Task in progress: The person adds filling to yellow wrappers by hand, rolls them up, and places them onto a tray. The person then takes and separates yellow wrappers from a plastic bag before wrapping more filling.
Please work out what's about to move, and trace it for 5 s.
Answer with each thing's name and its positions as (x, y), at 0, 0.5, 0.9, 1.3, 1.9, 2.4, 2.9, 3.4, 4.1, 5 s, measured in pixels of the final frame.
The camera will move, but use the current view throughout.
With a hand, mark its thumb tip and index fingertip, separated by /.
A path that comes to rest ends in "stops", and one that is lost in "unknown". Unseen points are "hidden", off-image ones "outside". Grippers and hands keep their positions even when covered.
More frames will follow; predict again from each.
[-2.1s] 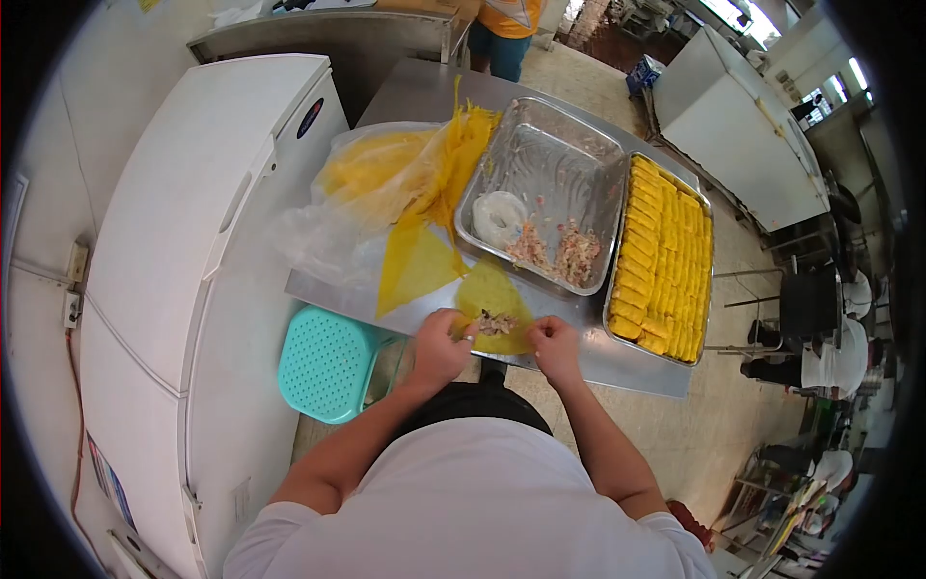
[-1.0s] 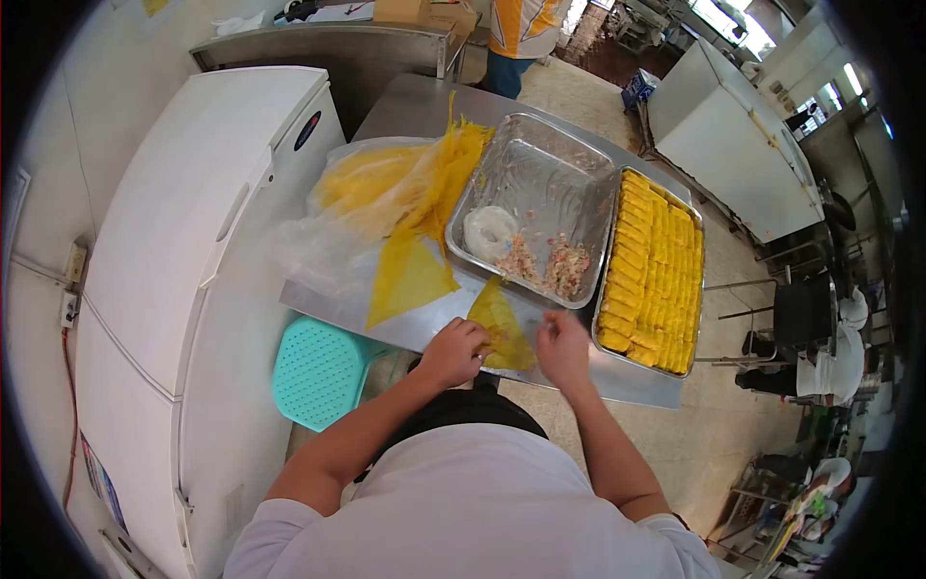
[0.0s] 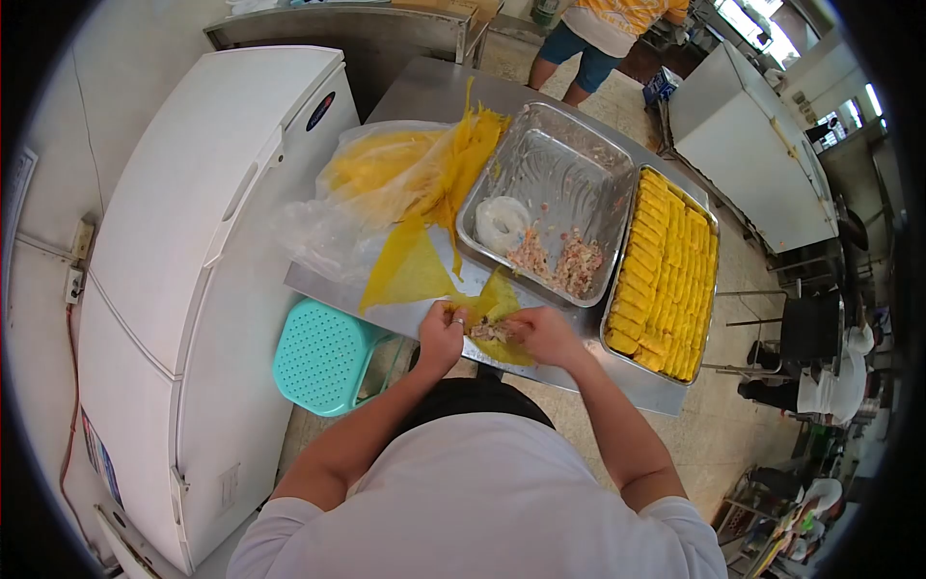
left hand: (462, 308)/(459, 307) (484, 338)/(483, 326) (490, 346)/(496, 328) (487, 344)/(491, 318) (473, 336)/(494, 308) (460, 359)/(486, 346) (478, 349)/(483, 330) (477, 348)/(481, 330) (478, 331)/(483, 323) (483, 324)/(487, 306)
right hand: (510, 328)/(510, 328) (525, 335)/(523, 332) (530, 345)/(535, 345) (513, 339)/(517, 338) (485, 360)/(485, 336) (498, 367)/(492, 350) (494, 354)/(496, 337) (490, 346)/(494, 337) (494, 334)/(494, 327) (499, 326)/(502, 309)

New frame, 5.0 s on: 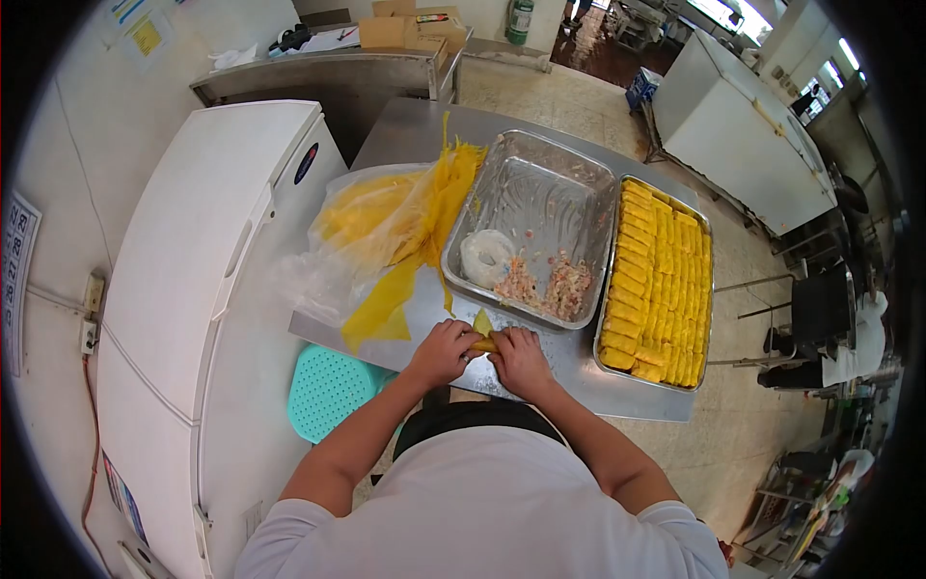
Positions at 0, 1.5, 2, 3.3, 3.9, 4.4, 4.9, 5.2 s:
yellow spring roll wrapper: (483, 339) (480, 344) (479, 344) (481, 347) (482, 362) (479, 347) (487, 330) (476, 329)
left hand: (477, 356)/(479, 338) (475, 359)/(483, 343) (474, 359)/(479, 345) (475, 360)/(477, 346) (475, 370)/(477, 356) (475, 353)/(477, 340) (474, 332)/(477, 316) (458, 327)/(453, 310)
right hand: (492, 356)/(494, 340) (520, 264)/(503, 253) (499, 346)/(480, 328) (521, 355)/(494, 340) (494, 372)/(493, 359) (490, 358)/(489, 342) (499, 350)/(504, 320) (486, 345)/(483, 318)

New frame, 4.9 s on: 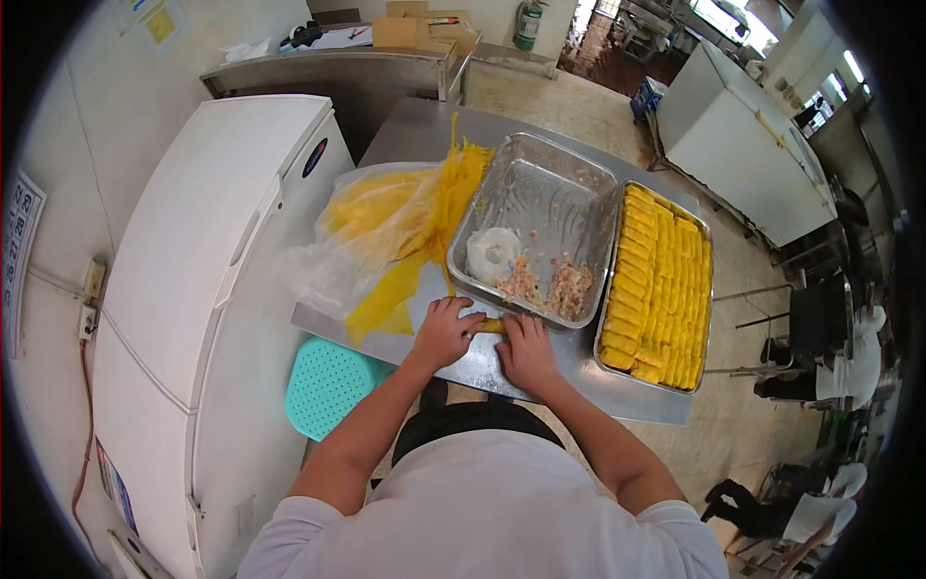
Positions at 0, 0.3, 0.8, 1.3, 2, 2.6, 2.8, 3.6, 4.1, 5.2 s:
yellow spring roll wrapper: (491, 326) (479, 324) (589, 336) (654, 344) (656, 333) (652, 343) stops
yellow spring roll wrapper: (386, 303) (386, 303) (386, 303) (386, 303) (386, 303) (389, 302) (448, 316) (451, 334) (459, 343) (469, 336)
left hand: (477, 328)/(480, 312) (461, 323)/(457, 306) (466, 325)/(460, 305) (465, 326)/(458, 307) (450, 326)/(443, 309) (422, 322)/(418, 314) (490, 360)/(486, 347) (433, 318)/(426, 309) (488, 385)/(484, 373) (464, 333)/(469, 298)
right hand: (501, 346)/(507, 317) (488, 341)/(486, 314) (584, 345)/(580, 330) (667, 335)/(665, 329) (658, 332)/(662, 321) (578, 342)/(576, 330) (555, 349)/(553, 335) (518, 369)/(516, 355) (539, 357)/(538, 342) (514, 383)/(518, 360)

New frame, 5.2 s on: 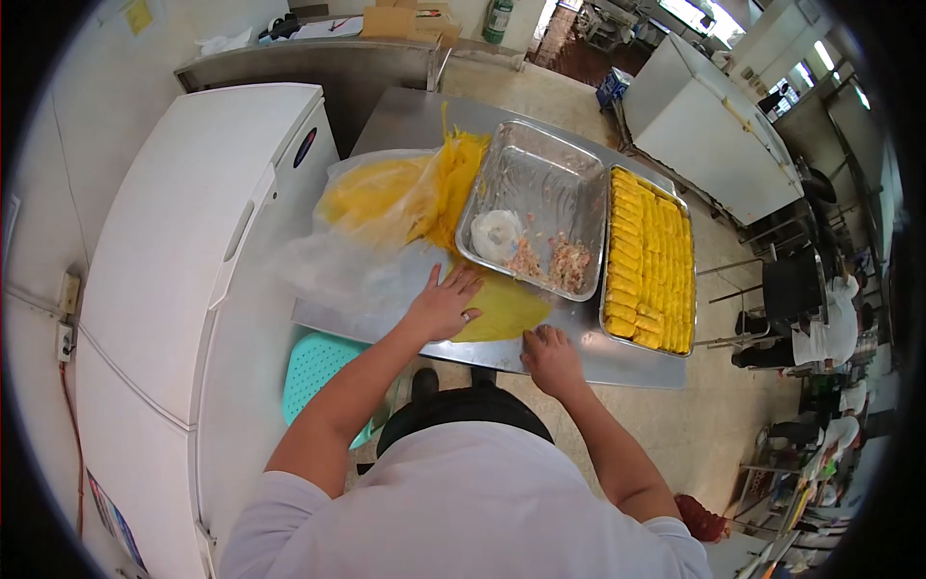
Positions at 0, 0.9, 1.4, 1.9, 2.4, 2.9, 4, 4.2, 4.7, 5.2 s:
yellow spring roll wrapper: (499, 310) (524, 287) (507, 283) (507, 283) (507, 283) (507, 283) (497, 297) (492, 300) (481, 317) (481, 315)
portion of minced meat filling: hidden hidden hidden (547, 269) (563, 246) (479, 324) (489, 320) (489, 320) (482, 336) (480, 328)
left hand: (477, 313)/(478, 279) (482, 320)/(473, 289) (478, 322)/(468, 292) (478, 323)/(468, 294) (475, 320)/(468, 293) (456, 340)/(449, 311) (451, 333)/(439, 322) (452, 332)/(433, 325) (450, 329)/(427, 327) (463, 283)/(446, 280)
right hand: (529, 359)/(531, 336) (544, 331)/(540, 314) (561, 259)/(561, 255) (551, 275)/(551, 275) (561, 237)/(557, 246) (477, 327)/(476, 325) (531, 310)/(531, 308) (530, 318)/(534, 312) (521, 341)/(524, 340) (522, 336)/(525, 335)

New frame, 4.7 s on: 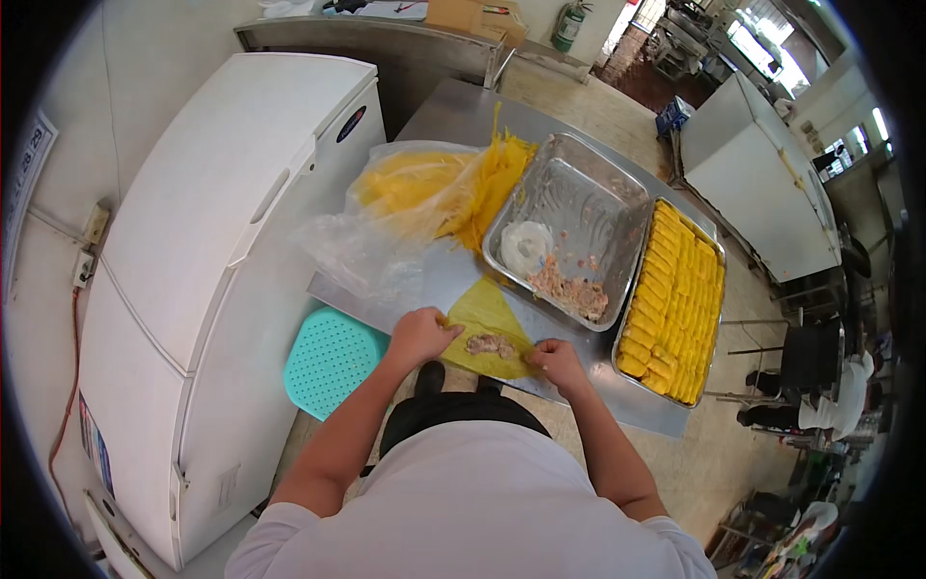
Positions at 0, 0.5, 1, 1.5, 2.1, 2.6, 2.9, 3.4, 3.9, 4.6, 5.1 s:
yellow spring roll wrapper: (488, 331) (488, 329) (484, 330) (491, 333) (489, 342) (480, 330) (475, 330) (483, 348) (489, 334) (496, 326) (501, 317)
left hand: (460, 332)/(439, 326) (483, 289)/(467, 282) (445, 340)/(432, 338) (482, 352)/(475, 341) (486, 372)/(486, 327) (473, 372)/(479, 322) (465, 380)/(492, 328) (458, 366)/(482, 353) (475, 360)/(479, 343) (477, 354)/(479, 340) (478, 344)/(478, 334)
right hand: (529, 359)/(533, 358) (531, 354)/(535, 353) (534, 351)/(541, 352) (524, 355)/(528, 359) (515, 355)/(516, 353) (484, 360)/(484, 350) (484, 374)/(481, 347) (497, 377)/(489, 356) (488, 362)/(492, 347) (493, 355)/(494, 343) (493, 347)/(494, 336)

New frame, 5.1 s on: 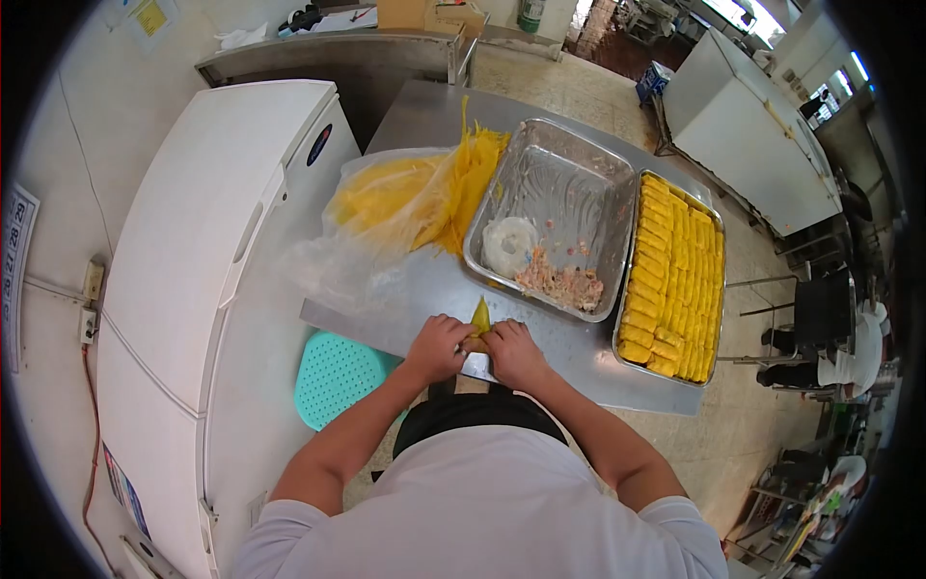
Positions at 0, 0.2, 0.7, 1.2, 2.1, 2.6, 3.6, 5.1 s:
yellow spring roll wrapper: (477, 331) (477, 331) (482, 330) (482, 327) (479, 328) (479, 332) (477, 330) (485, 301)
left hand: (472, 351)/(471, 341) (473, 348)/(473, 336) (474, 342)/(478, 326) (475, 335)/(478, 321) (476, 336)/(475, 317) (473, 346)/(469, 334) (471, 350)/(474, 332) (470, 310)/(477, 293)
right hand: (488, 351)/(488, 339) (484, 352)/(486, 337) (512, 331)/(513, 307) (535, 263)/(523, 242) (526, 309)/(500, 291) (497, 317)/(478, 296) (490, 352)/(484, 329) (489, 327)/(497, 298)

